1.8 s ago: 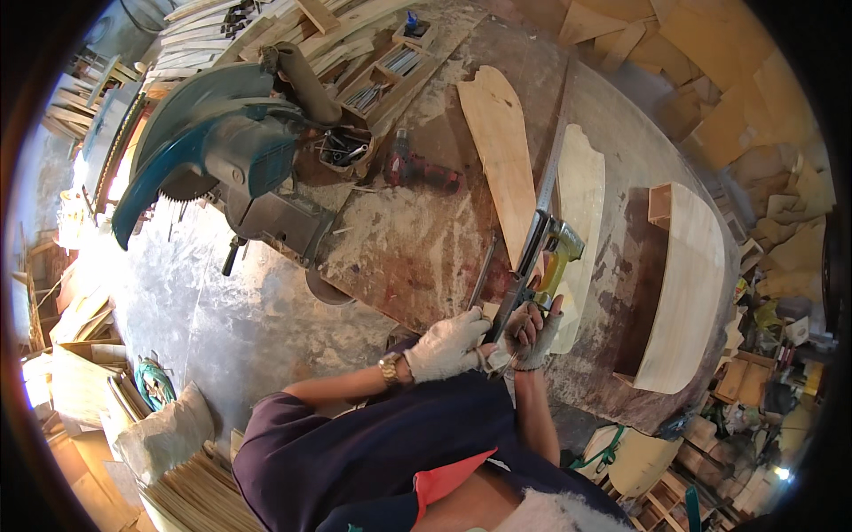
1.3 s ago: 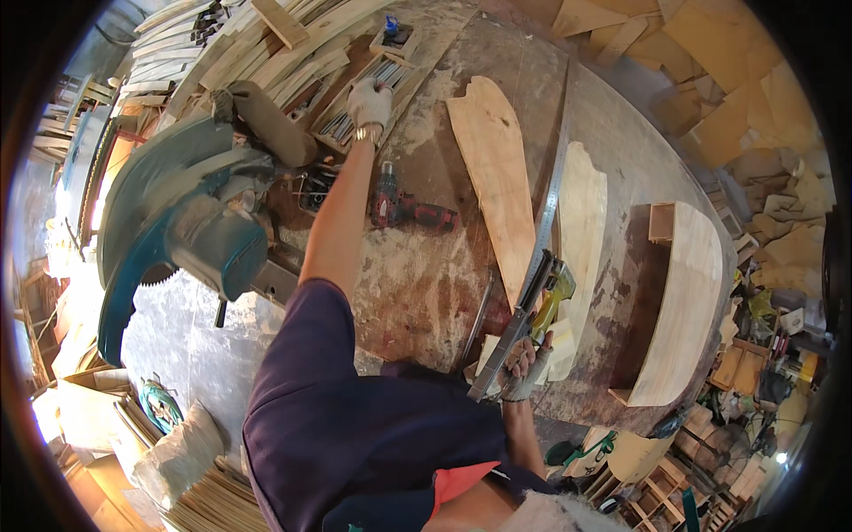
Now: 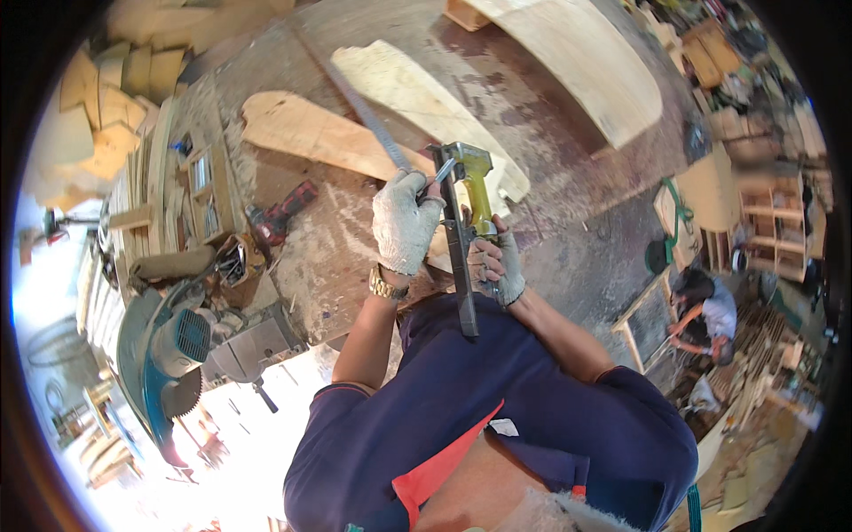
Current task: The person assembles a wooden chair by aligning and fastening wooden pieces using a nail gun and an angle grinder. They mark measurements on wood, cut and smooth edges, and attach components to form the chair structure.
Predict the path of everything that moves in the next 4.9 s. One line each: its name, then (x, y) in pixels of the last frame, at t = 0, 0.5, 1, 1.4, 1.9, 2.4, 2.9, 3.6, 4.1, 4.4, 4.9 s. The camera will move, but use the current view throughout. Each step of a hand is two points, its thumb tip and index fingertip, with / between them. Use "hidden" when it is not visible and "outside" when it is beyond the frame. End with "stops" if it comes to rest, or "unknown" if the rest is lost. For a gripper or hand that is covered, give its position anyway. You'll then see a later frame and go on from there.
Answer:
yellow-green pneumatic staple gun: (469, 193) (563, 241) (610, 250) (609, 223) (635, 172) (662, 136) (662, 118) stops
curved plywood chair arm frame: (572, 53) (572, 53) (572, 53) (572, 53) (572, 53) (572, 53) (582, 65) (566, 73) (580, 35) (593, 48) (580, 81)
strip of metal staples: (443, 172) (559, 240) hidden hidden hidden hidden hidden hidden hidden hidden hidden
left hand: (435, 188)/(429, 185) (564, 242)/(555, 238) (598, 270)/(587, 250) (589, 193)/(574, 177) (616, 143)/(600, 141) (597, 118)/(558, 112) (538, 123)/(552, 147) (546, 129)/(553, 146) (559, 105)/(531, 109) (668, 18)/outside (639, 14)/(611, 1)
right hand: (496, 215)/(468, 212) (572, 264)/(561, 261) (609, 274)/(606, 271) (614, 245)/(602, 265) (637, 209)/(621, 205) (670, 152)/(661, 149) (652, 109)/(649, 109) (614, 65)/(602, 76) (652, 29)/(643, 29) (653, 40)/(638, 30) (661, 38)/(645, 39)

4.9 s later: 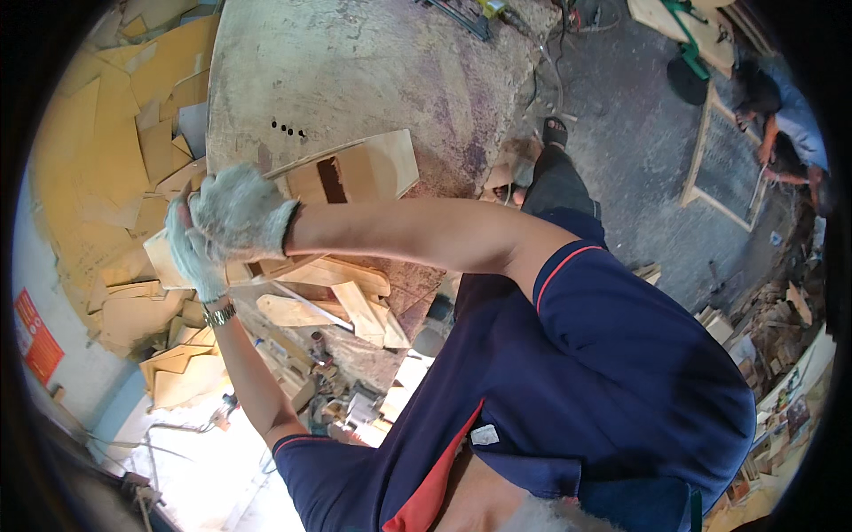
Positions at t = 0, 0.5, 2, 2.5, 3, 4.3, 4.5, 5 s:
yellow-green pneumatic staple gun: (477, 11) (477, 11) (477, 11) (477, 11) (467, 54) (422, 262) (421, 255) (415, 237)
curved plywood chair arm frame: (300, 197) (295, 213) (310, 193) (300, 184) (306, 196) (307, 216) stops
left hand: (185, 206)/(188, 191) (159, 260)/(176, 241) (224, 198)/(237, 211) (224, 216)/(237, 223) (222, 198)/(234, 213) (216, 194)/(225, 209) (214, 196)/(223, 211) (218, 190)/(226, 208)
right hand: (198, 229)/(212, 213) (192, 262)/(201, 240) unknown

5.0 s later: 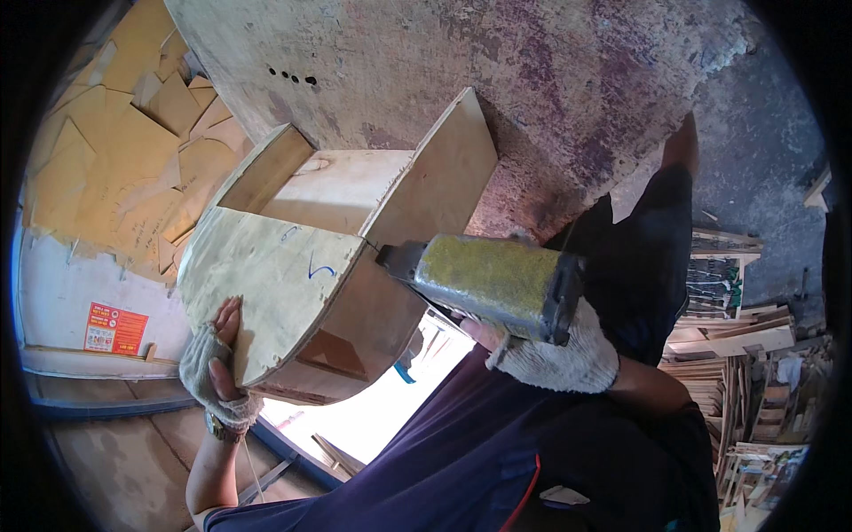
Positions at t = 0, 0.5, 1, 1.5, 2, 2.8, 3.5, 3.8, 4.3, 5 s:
yellow-green pneumatic staple gun: (485, 283) (485, 271) (490, 269) (492, 277) (493, 284) (514, 244) (482, 226) (515, 225) (492, 247) (686, 193)
curved plywood chair arm frame: (333, 259) (334, 258) (336, 260) (336, 263) (339, 261) (340, 261) (330, 266) (333, 264) (332, 266) (292, 336)
left hand: (211, 356)/(233, 309) (205, 355)/(230, 305) (199, 351)/(225, 301) (191, 347)/(220, 298) (187, 345)/(214, 297) (201, 341)/(217, 300) (204, 348)/(229, 303) (202, 347)/(229, 303) (202, 347)/(229, 304) (193, 362)/(192, 301)
right hand: (468, 347)/(474, 282) (469, 340)/(476, 285) (477, 338)/(483, 276) (484, 344)/(491, 286) (490, 348)/(490, 297) (490, 322)/(488, 268) (468, 300)/(456, 261) (484, 311)/(478, 256) (478, 316)/(471, 271) (650, 217)/(675, 123)

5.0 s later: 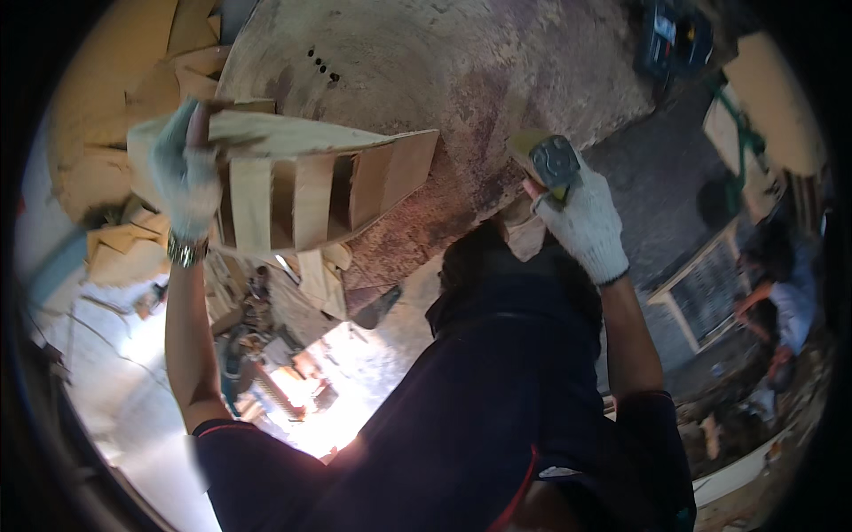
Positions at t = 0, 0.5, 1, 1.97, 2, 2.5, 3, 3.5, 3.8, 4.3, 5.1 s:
yellow-green pneumatic staple gun: (549, 165) (530, 155) (480, 195) (435, 241) (435, 237) (438, 235) (441, 225) (442, 225) (450, 215) (448, 215) (430, 266)
curved plywood chair arm frame: (286, 180) (282, 169) (282, 180) (285, 148) (286, 145) (284, 145) (284, 144) (283, 147) (284, 146) (283, 143) (285, 133)
left hand: (204, 126)/(219, 105) (232, 87)/(236, 97) (220, 81)/(221, 78) (208, 65)/(211, 74) (208, 64)/(211, 73) (204, 65)/(206, 66) (200, 66)/(201, 65) (200, 67)/(204, 74) (198, 67)/(203, 76) (198, 66)/(204, 74) (195, 60)/(201, 68)
right hand: (530, 186)/(547, 151) (517, 175)/(519, 150) (471, 195)/(461, 193) (418, 212)/(414, 206) (417, 211)/(413, 205) (418, 205)/(413, 201) (419, 193)/(416, 185) (420, 192)/(416, 188) (425, 181)/(422, 171) (424, 180)/(421, 175) (406, 236)/(401, 226)

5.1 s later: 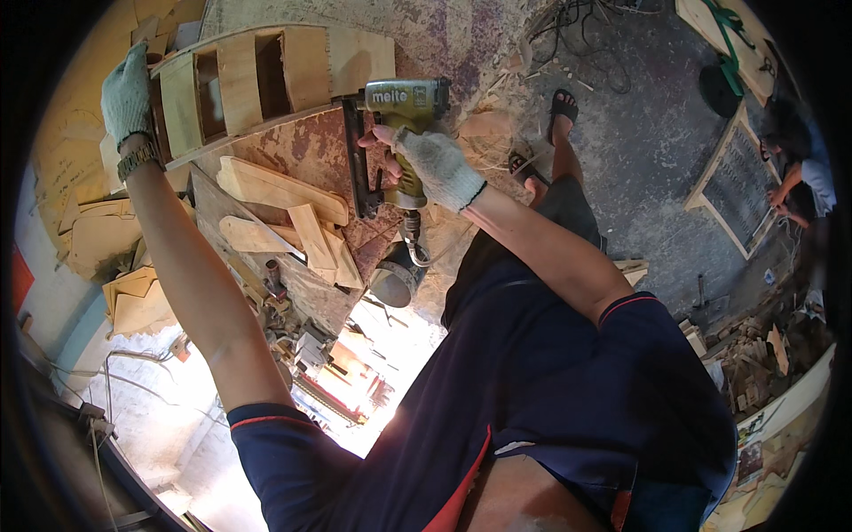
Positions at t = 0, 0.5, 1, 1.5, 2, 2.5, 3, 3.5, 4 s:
yellow-green pneumatic staple gun: (397, 129) (394, 124) (403, 114) (408, 107) (399, 112) (417, 99) outside outside outside
curved plywood chair arm frame: (240, 88) (240, 84) (241, 85) (245, 86) (244, 85) (244, 88) (234, 110) (245, 93) (249, 93)
left hand: (142, 45)/(152, 57) (143, 43)/(151, 55) (143, 44)/(153, 54) (147, 43)/(156, 54) (146, 42)/(153, 52) (147, 44)/(150, 56) (161, 47)/(165, 52) (174, 36)/(180, 50) (179, 12)/(189, 33)
right hand: (376, 131)/(372, 129) (372, 122)/(367, 119) (381, 117)/(379, 115) (387, 107)/(383, 101) (377, 115)/(374, 112) (401, 100)/(397, 94) outside (203, 66)/(197, 29) (202, 55)/(216, 37)

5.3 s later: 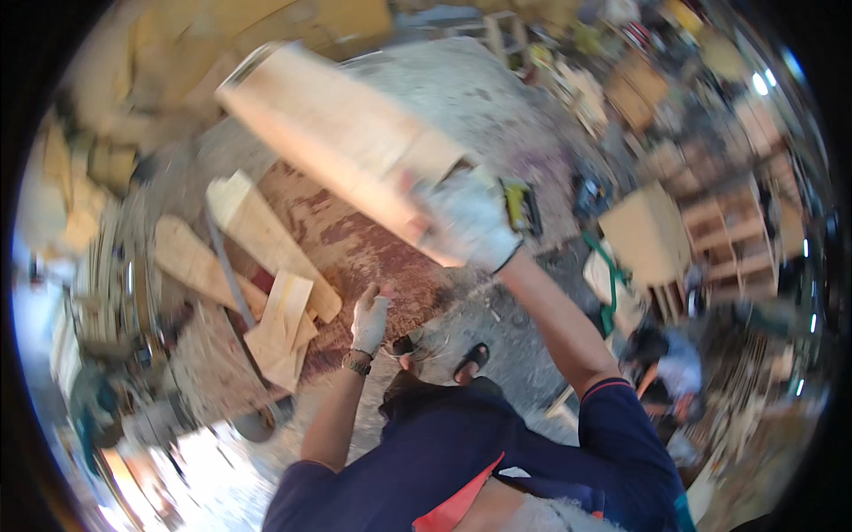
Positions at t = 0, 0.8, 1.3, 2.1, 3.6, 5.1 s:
curved plywood chair arm frame: (353, 146) (595, 471) (650, 521) (673, 498) outside outside
left hand: (380, 294)/(383, 294) (491, 370)/(487, 370) (550, 401)/(540, 400) (654, 450)/(648, 457) outside (686, 529)/(704, 514)
right hand: (421, 234)/(410, 178) (558, 506)/(581, 493) outside outside outside outside

